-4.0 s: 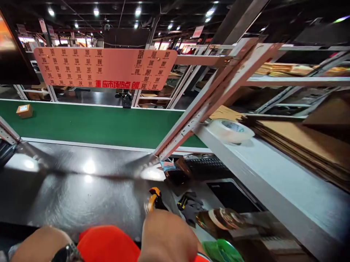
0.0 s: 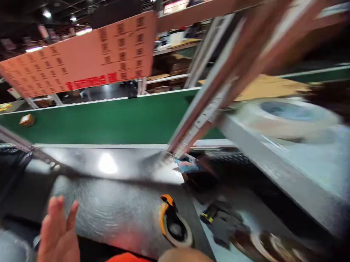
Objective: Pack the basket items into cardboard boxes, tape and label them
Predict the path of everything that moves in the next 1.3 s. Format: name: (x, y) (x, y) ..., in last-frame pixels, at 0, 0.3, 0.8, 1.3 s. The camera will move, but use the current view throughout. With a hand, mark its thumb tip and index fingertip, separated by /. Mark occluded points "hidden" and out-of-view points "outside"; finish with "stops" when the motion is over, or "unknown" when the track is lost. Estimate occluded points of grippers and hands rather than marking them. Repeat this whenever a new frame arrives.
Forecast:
left hand: (31, 252)/(32, 218) outside/(62, 214) outside unknown

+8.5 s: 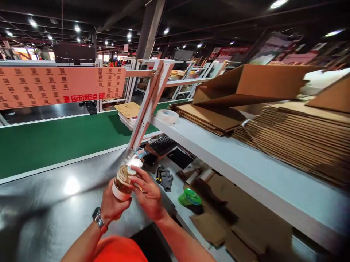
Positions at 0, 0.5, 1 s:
clear bottle of amber drink with white band: (123, 185) (121, 186) (125, 194)
right hand: (131, 185)/(128, 179) (129, 185)/(132, 163) (129, 200)/(127, 179)

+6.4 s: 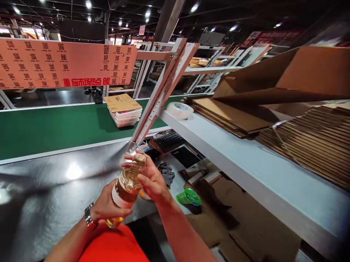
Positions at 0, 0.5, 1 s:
right hand: (137, 176)/(135, 153) (130, 192)/(123, 169) (129, 182)/(126, 171)

